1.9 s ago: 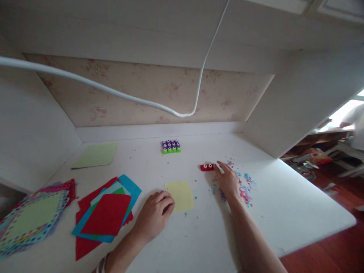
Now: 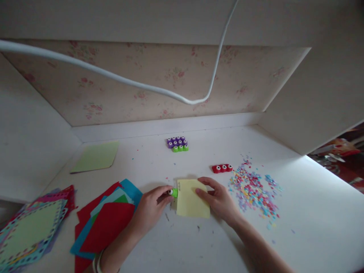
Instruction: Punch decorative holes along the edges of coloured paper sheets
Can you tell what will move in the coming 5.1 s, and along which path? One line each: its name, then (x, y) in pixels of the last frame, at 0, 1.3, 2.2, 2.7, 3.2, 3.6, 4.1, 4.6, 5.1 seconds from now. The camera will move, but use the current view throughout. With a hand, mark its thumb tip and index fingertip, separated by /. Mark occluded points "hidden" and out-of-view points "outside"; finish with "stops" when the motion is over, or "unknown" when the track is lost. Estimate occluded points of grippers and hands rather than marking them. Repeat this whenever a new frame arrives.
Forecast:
pale yellow paper sheet: (193, 198) (193, 201) (188, 210) (188, 213) (188, 213) (186, 210) (186, 206) (186, 206) (189, 208)
green craft punch: (173, 193) (176, 194) (176, 193) (176, 194) (176, 194) (178, 197) (177, 200) (168, 200) (209, 180)
left hand: (171, 196)/(173, 189) (174, 199)/(175, 191) (172, 202)/(175, 194) (171, 201)/(174, 194) (171, 202)/(174, 191) (177, 195)/(177, 198) (175, 195)/(174, 200) (167, 204)/(170, 196) (190, 203)/(189, 196)
right hand: (197, 189)/(197, 183) (195, 190)/(195, 184) (195, 203)/(187, 192) (195, 203)/(188, 191) (195, 202)/(187, 193) (194, 201)/(187, 192) (195, 204)/(188, 195) (196, 205)/(190, 191) (214, 187)/(209, 175)

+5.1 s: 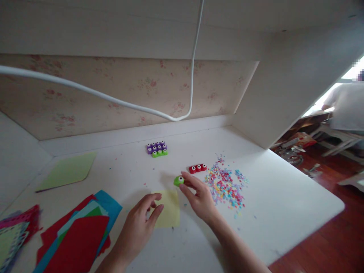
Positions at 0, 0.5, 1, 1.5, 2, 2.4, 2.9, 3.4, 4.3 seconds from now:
pale yellow paper sheet: (167, 209) (167, 209) (167, 209) (163, 194) (165, 197) (167, 193) (170, 190) stops
green craft punch: (179, 180) (206, 158) (203, 161) stops
green craft punch: (155, 154) (155, 154) (155, 154) (155, 154) (155, 154) (155, 154) (158, 154) (140, 183) (151, 197)
stack of red, blue and green sheets: (78, 237) (78, 237) (78, 237) (78, 237) (81, 236) (93, 217) (91, 221) stops
left hand: (161, 205)/(161, 198) (154, 210)/(159, 209) (154, 212)/(159, 212) (155, 215)/(163, 212) (88, 241)/(79, 235) (105, 213)/(103, 207) (148, 160)/(158, 152) (140, 185)/(144, 178) (148, 202)/(148, 193)
right hand: (182, 186)/(180, 176) (205, 158)/(205, 156) (206, 155)/(204, 155) (165, 194)/(159, 190) (169, 191)/(166, 181) (172, 189)/(168, 178) (172, 188)/(169, 182) (173, 187)/(171, 183) (168, 188)/(167, 187)

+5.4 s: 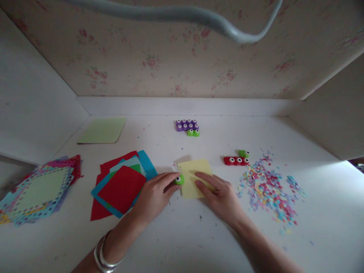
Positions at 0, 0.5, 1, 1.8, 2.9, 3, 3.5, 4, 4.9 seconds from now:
pale yellow paper sheet: (196, 178) (191, 183) (191, 183) (191, 184) (192, 184) (191, 187) (192, 186) (194, 184) (194, 184)
green craft punch: (180, 180) (180, 182) (181, 181) (181, 181) (182, 183) (182, 187) (164, 190) (200, 191) (238, 148)
left hand: (179, 186)/(180, 175) (178, 188)/(180, 179) (177, 188)/(182, 180) (176, 188)/(181, 180) (182, 178)/(181, 185) (183, 178)/(180, 187) (164, 193)/(168, 184) (196, 195)/(196, 176) (179, 187)/(182, 181)
right hand: (199, 182)/(195, 175) (198, 185)/(192, 175) (198, 185)/(192, 175) (198, 187)/(193, 176) (199, 188)/(194, 180) (199, 188)/(194, 181) (199, 189)/(195, 181) (207, 198)/(197, 181) (241, 147)/(237, 143)

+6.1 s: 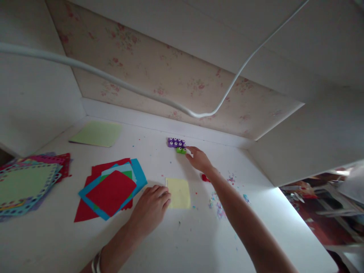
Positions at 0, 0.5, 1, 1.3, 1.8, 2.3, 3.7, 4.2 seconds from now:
pale yellow paper sheet: (178, 193) (178, 193) (178, 191) (185, 188) (184, 189) (181, 192) (176, 198) (175, 197)
green craft punch: (184, 151) (176, 170) (167, 189) (166, 187) (167, 187) (170, 192) stops
left hand: (169, 199)/(171, 201) (164, 191)/(168, 184) (165, 192)/(169, 184) (163, 189)/(166, 182) (164, 191)/(167, 183) (168, 196)/(171, 188) (166, 197)/(171, 192) (171, 192)/(172, 192)
right hand: (188, 154)/(186, 148) (180, 171)/(175, 166) (183, 189)/(183, 178) (188, 185)/(189, 176) (188, 185)/(189, 177) (185, 191)/(186, 178) (180, 200)/(177, 184) (181, 198)/(177, 187)

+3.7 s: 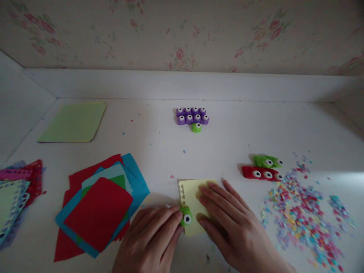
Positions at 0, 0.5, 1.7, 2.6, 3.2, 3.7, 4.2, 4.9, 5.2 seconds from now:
pale yellow paper sheet: (197, 206) (196, 206) (200, 213) (201, 206) (201, 206) (201, 206) (198, 206) (207, 194) (204, 197)
green craft punch: (186, 217) (185, 217) (171, 232) (265, 161) (260, 161) (256, 161) stops
green craft punch: (196, 127) (196, 127) (196, 127) (196, 127) (196, 127) (197, 137) (175, 216) (175, 209) (176, 210)
left hand: (177, 229)/(185, 217) (186, 220)/(188, 215) (170, 247)/(178, 230) (184, 260)/(190, 246) (182, 256)/(191, 252) (176, 262)/(183, 250) (169, 236)/(171, 216) (172, 228)/(176, 212) (173, 229)/(177, 213)
right hand: (205, 221)/(196, 198) (206, 223)/(196, 204) (215, 265)/(203, 237) (278, 166)/(268, 160) (228, 144)/(223, 134) (202, 143)/(195, 140) (197, 233)/(189, 209) (220, 223)/(219, 185) (215, 224)/(216, 189)

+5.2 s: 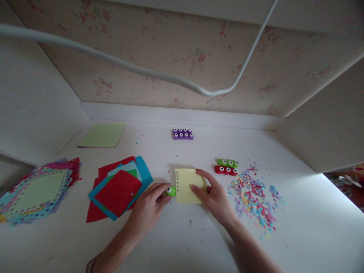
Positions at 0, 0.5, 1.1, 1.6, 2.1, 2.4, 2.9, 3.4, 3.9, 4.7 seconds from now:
pale yellow paper sheet: (190, 186) (190, 188) (188, 190) (185, 188) (185, 192) (185, 193) (185, 194) (185, 193) (184, 192) (183, 189)
green craft punch: (171, 191) (172, 193) (173, 195) (174, 197) (175, 198) (175, 197) (175, 198) (174, 196) (172, 197) (159, 197)
left hand: (169, 195)/(172, 187) (170, 197)/(173, 187) (171, 199)/(174, 189) (172, 201)/(173, 190) (173, 202)/(173, 193) (173, 201)/(174, 192) (173, 201)/(174, 192) (174, 198)/(174, 188) (176, 192)/(174, 198) (160, 201)/(162, 194)
right hand: (193, 186)/(196, 174) (193, 187)/(194, 175) (194, 189)/(193, 177) (192, 193)/(189, 183) (187, 197)/(185, 186) (187, 197)/(184, 186) (187, 198)/(185, 187) (187, 198)/(185, 187) (186, 199)/(185, 188) (186, 202)/(185, 191)

